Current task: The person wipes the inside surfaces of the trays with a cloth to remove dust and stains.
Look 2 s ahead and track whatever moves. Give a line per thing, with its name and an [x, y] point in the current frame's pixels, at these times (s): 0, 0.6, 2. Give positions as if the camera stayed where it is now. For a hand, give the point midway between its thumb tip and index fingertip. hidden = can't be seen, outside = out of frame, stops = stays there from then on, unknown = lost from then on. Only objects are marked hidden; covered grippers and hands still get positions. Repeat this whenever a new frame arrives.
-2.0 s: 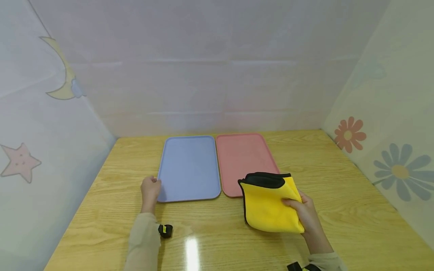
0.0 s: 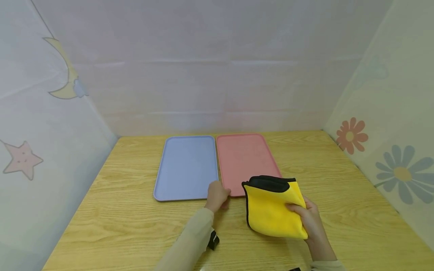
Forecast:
left hand: [233, 195] [232, 192] [231, 181]

